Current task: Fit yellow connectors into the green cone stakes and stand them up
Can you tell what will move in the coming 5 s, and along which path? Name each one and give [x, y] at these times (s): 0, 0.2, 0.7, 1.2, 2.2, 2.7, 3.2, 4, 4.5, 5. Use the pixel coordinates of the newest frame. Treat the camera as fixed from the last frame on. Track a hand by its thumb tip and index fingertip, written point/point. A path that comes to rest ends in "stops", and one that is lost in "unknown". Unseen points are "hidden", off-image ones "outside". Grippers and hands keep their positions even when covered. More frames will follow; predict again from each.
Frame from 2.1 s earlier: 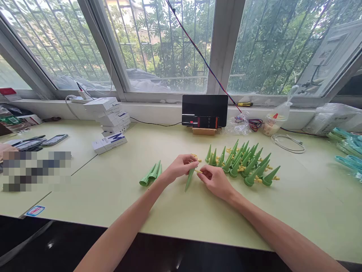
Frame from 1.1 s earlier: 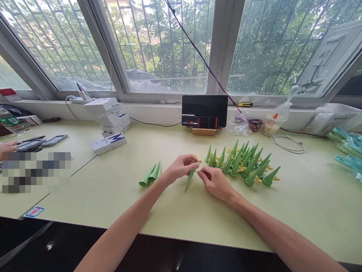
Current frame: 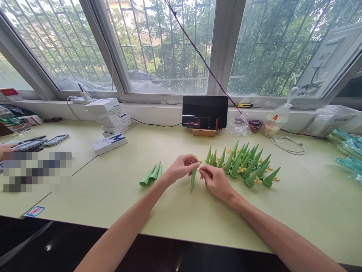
green cone stake: [193, 178] [193, 177] [194, 177] [193, 177] [192, 177] [193, 176] [194, 174] [199, 173] [200, 174] [201, 177]
left hand: [201, 164]/[199, 166] [202, 165]/[200, 166] [202, 165]/[200, 167] [201, 163]/[199, 166] [200, 162]/[198, 165] [201, 164]/[199, 166] [201, 165]/[201, 162] [202, 165]/[201, 161] [203, 168]/[202, 167] [205, 171]/[204, 172]
right hand: [201, 171]/[200, 177] [202, 171]/[202, 178] [201, 170]/[205, 181] [200, 171]/[199, 176] [200, 172]/[197, 172] [200, 170]/[200, 177] [202, 167]/[202, 177] [206, 164]/[205, 170] [206, 164]/[206, 172] [205, 164]/[209, 174]

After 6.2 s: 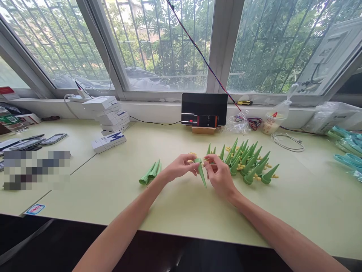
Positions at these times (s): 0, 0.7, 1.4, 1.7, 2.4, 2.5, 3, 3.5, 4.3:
left hand: [202, 164]/[202, 167] [204, 167]/[201, 169] [203, 168]/[201, 170] [204, 167]/[201, 169] [200, 162]/[198, 165] [200, 162]/[198, 164] [201, 161]/[199, 165] [202, 165]/[200, 166] [198, 159]/[198, 162]

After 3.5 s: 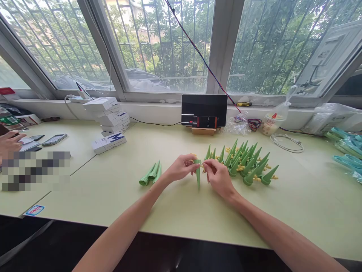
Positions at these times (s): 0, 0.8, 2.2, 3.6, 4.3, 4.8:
left hand: [202, 166]/[200, 167] [198, 160]/[198, 162] [199, 164]/[199, 163] stops
right hand: [204, 164]/[202, 168] [201, 167]/[201, 163] [201, 166]/[204, 170] [203, 165]/[201, 162] [202, 168]/[202, 175] [202, 167]/[203, 176]

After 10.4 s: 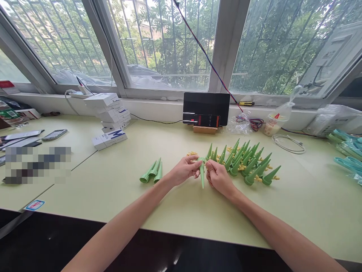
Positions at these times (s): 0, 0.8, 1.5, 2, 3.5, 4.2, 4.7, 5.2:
green cone stake: [202, 172] [204, 172] [203, 172] [203, 172] [195, 175] stops
yellow valve connector: [206, 167] [207, 167] [207, 168] [207, 168] [200, 172] stops
left hand: [203, 162]/[200, 162] [204, 162]/[202, 162] [205, 163]/[203, 163] [203, 162]/[201, 162] [198, 166]/[196, 167] [190, 156]/[190, 157] [192, 160]/[195, 160] [193, 160]/[195, 165]

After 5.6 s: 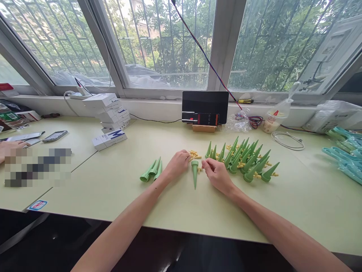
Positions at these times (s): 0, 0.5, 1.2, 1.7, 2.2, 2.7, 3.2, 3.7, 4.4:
small yellow connector: hidden [180, 149] [176, 142] stops
small yellow connector: hidden hidden hidden [188, 160] [188, 158] [189, 157] [189, 153] [200, 161] [204, 160]
left hand: [190, 156]/[191, 165] [189, 157]/[191, 163] [186, 158]/[188, 166] [186, 157]/[189, 163] [189, 156]/[191, 159] [190, 155]/[188, 158] [190, 153]/[190, 156] [200, 162]/[199, 166] [199, 165]/[196, 164]
right hand: [203, 161]/[205, 171] [202, 162]/[205, 172] [202, 162]/[207, 171] [202, 161]/[206, 172] [202, 162]/[207, 172] [201, 162]/[208, 172] [202, 161]/[205, 169] [201, 162]/[203, 169] [205, 161]/[203, 164]

